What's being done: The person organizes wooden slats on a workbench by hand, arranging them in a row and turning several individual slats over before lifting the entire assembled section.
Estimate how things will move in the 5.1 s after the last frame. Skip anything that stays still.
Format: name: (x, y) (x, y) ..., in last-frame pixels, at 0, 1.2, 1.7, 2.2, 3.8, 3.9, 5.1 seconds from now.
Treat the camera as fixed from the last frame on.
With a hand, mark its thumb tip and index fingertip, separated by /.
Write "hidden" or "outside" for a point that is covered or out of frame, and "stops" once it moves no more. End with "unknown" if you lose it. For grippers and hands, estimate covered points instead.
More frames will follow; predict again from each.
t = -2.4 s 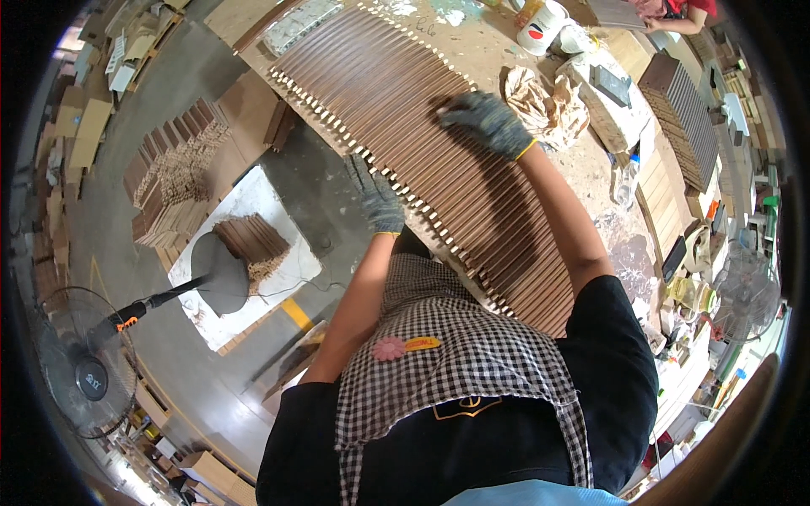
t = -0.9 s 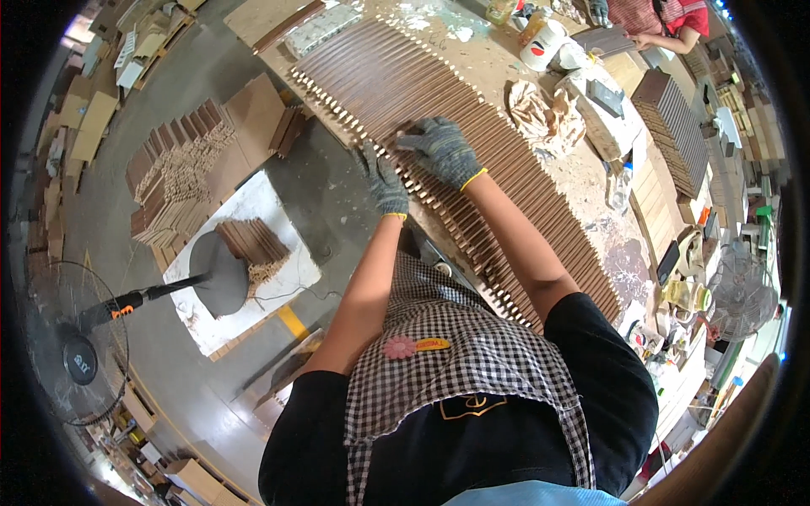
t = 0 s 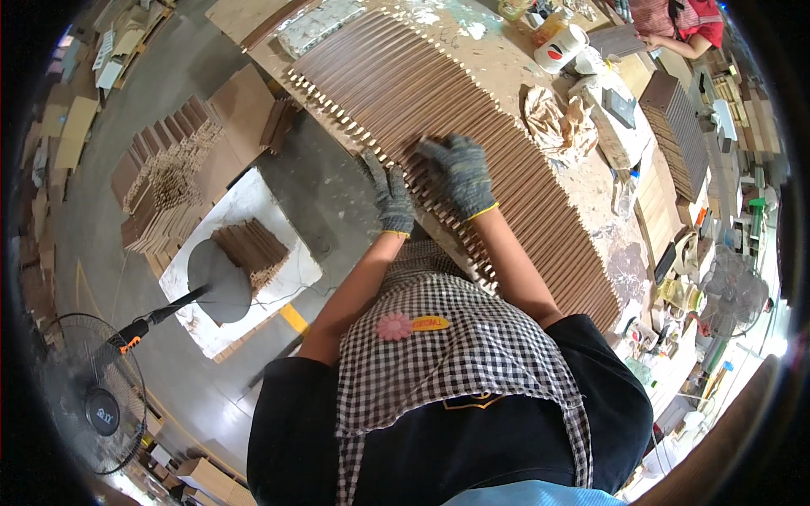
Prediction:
small brown applicator pad: (424, 144) (465, 95) (484, 82) (391, 155) (484, 83) (486, 83) (425, 119)
left hand: (391, 165)/(362, 153) (383, 165)/(355, 151) (378, 157)/(353, 143) (404, 166)/(389, 147) (379, 156)/(356, 139) stops
right hand: (429, 167)/(415, 143) (474, 107)/(468, 96) (490, 92)/(485, 82) (407, 174)/(398, 150) (482, 94)/(475, 83) (491, 87)/(484, 77) (433, 135)/(426, 117)

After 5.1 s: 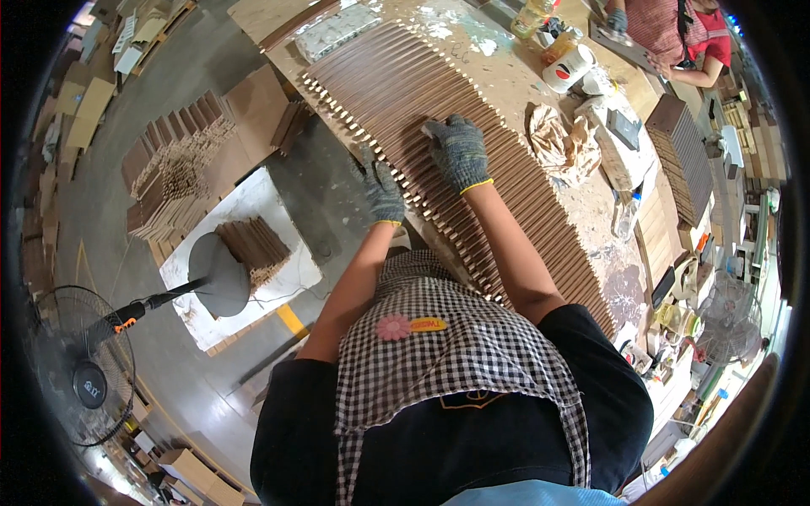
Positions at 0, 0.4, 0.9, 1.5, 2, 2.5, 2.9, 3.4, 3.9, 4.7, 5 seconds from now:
small brown applicator pad: (429, 128) (421, 127) (475, 90) (475, 83) (464, 86) (403, 124) (398, 119) (458, 87) (443, 97) (451, 84) (358, 132)
left hand: (379, 161)/(363, 145) (383, 160)/(362, 145) (372, 151)/(351, 140) (377, 154)/(355, 141) (374, 156)/(353, 141) (381, 153)/(358, 139) (371, 153)/(345, 139) (376, 145)/(352, 134) (370, 150)/(349, 138) (380, 148)/(359, 134) (360, 157)/(369, 135)
right hand: (435, 144)/(429, 127) (426, 141)/(419, 124) (478, 94)/(477, 87) (477, 88)/(474, 78) (467, 95)/(466, 83) (412, 136)/(404, 121) (407, 133)/(388, 123) (470, 99)/(456, 86) (449, 109)/(439, 94) (451, 86)/(451, 78) (365, 149)/(356, 133)

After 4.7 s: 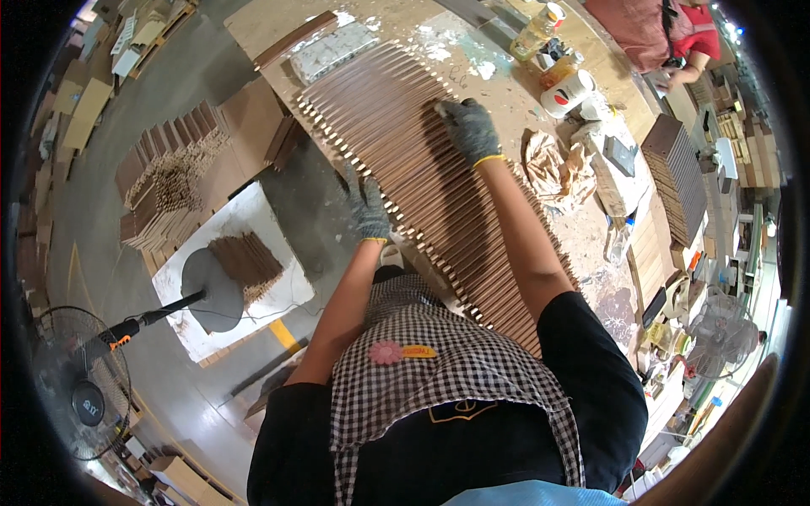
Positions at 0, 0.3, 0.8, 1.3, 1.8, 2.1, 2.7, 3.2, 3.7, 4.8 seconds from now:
small brown applicator pad: (442, 110) (347, 162) (465, 94) (451, 95) (405, 123) (396, 124) (415, 110) (430, 107) (362, 150) (446, 108)
left hand: (370, 177)/(349, 162) (350, 184)/(358, 162) (369, 177)/(356, 160) (367, 177)/(354, 161) (362, 180)/(348, 164) (362, 180)/(347, 164) (354, 186)/(339, 169) (361, 183)/(345, 167) stops
right hand: (441, 112)/(441, 104) (355, 180)/(345, 163) (466, 97)/(464, 90) (456, 99)/(450, 92) (410, 133)/(397, 115) (403, 131)/(388, 125) (426, 117)/(407, 110) (435, 112)/(425, 104) (375, 160)/(359, 152) (449, 119)/(447, 103)

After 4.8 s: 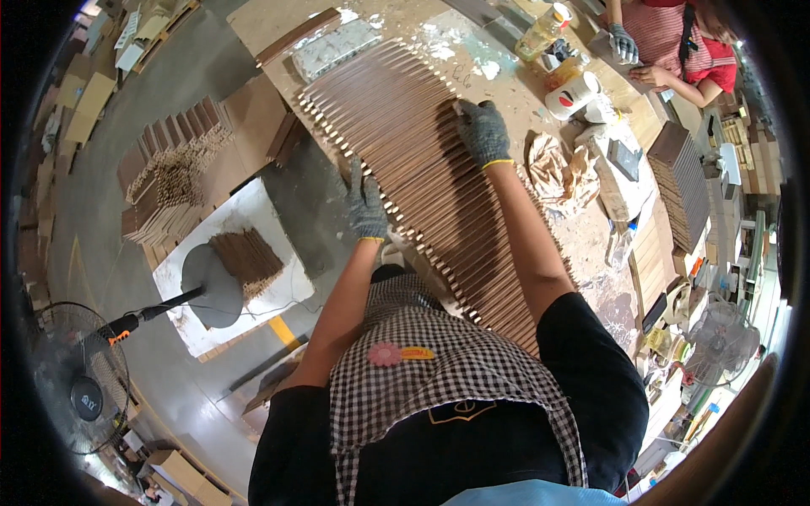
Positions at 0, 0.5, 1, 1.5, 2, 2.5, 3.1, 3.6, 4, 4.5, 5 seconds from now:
small brown applicator pad: (458, 108) (392, 162) (450, 123) (467, 112) (402, 152) (537, 197) (489, 308) (511, 366) (550, 352) (571, 362) hidden
left hand: (370, 176)/(355, 158) (359, 172)/(367, 158) (369, 176)/(352, 158) (369, 177)/(353, 158) (379, 169)/(364, 151) (377, 174)/(352, 152) (376, 205)/(353, 184) (489, 358)/(506, 338) (530, 349)/(543, 332) (564, 362)/(569, 345) (538, 374)/(545, 364)
right hand: (461, 120)/(460, 103) (403, 181)/(389, 164) (453, 131)/(449, 121) (469, 120)/(468, 110) (400, 169)/(398, 148) (547, 214)/(530, 197) (493, 320)/(485, 312) (508, 382)/(515, 348) (547, 365)/(564, 350) (573, 381)/(585, 357) (596, 370)/(602, 366)

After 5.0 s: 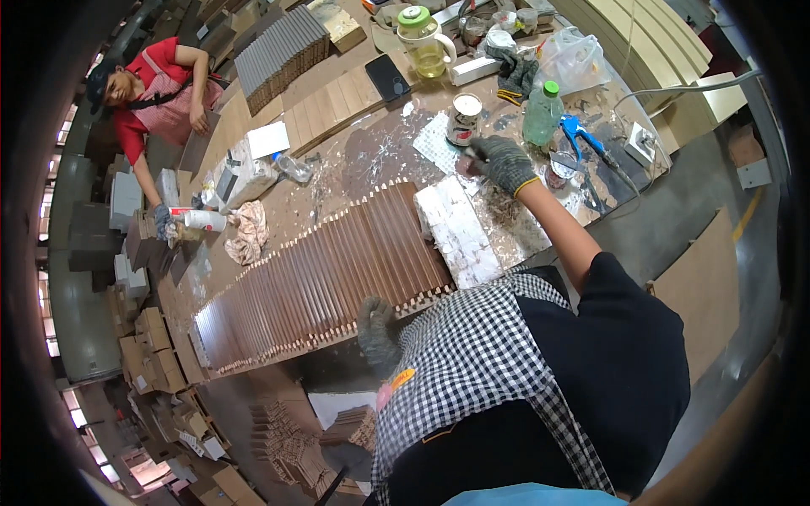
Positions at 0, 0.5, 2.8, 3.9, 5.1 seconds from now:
small brown applicator pad: hidden hidden (328, 349) hidden (374, 260)
left hand: (385, 310)/(377, 297) (398, 262)/(392, 245) (337, 331)/(335, 329) unknown
right hand: (478, 163)/(477, 149) (458, 167)/(461, 163) (392, 66)/(387, 74) (434, 112)/(437, 80) (469, 118)/(476, 112)

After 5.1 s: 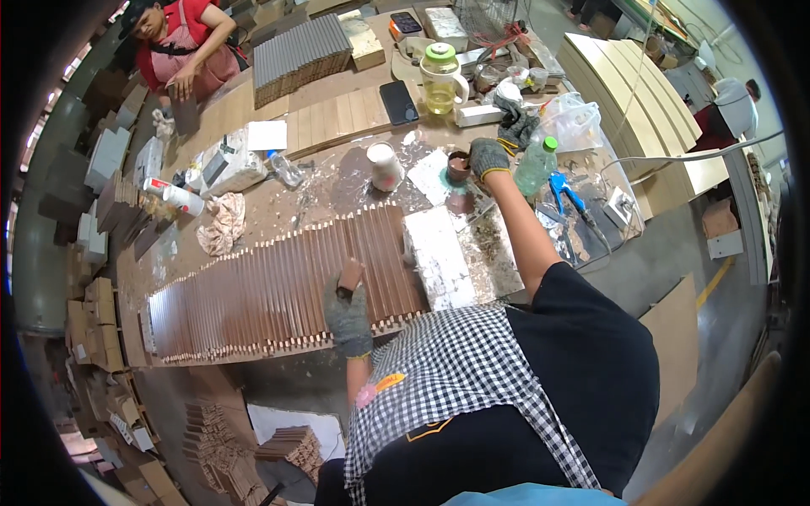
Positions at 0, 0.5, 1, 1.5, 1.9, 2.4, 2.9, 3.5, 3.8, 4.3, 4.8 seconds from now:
small brown applicator pad: (351, 275) (414, 183) (435, 164) (440, 161) (441, 164) (367, 241) (365, 265) (381, 250) (394, 209) (459, 181) (465, 191)
white printed paper cup: (383, 167) (383, 167) (383, 167) (383, 167) (383, 167) (379, 168) (416, 168) (453, 169) (449, 162) stops
thin putty stick: hidden (466, 159) (477, 175) (462, 158) (464, 158) hidden hidden hidden hidden hidden hidden
left hand: (362, 281)/(344, 267) (414, 196)/(401, 172) (446, 177)/(425, 156) (446, 173)/(423, 149) (449, 177)/(423, 155) (377, 251)/(349, 235) (373, 278)/(347, 265) (389, 265)/(361, 248) (407, 222)/(385, 207) (444, 225)/(416, 202) (400, 287)/(362, 268)
right hand: (464, 157)/(471, 153) (479, 159)/(479, 157) (488, 159)/(484, 162) (479, 165)/(479, 166) (477, 159)/(482, 156) (370, 165)/(370, 133) (468, 134)/(483, 110) (458, 151)/(465, 130) (431, 204)/(422, 196) (463, 184)/(456, 176) (464, 195)/(464, 188)

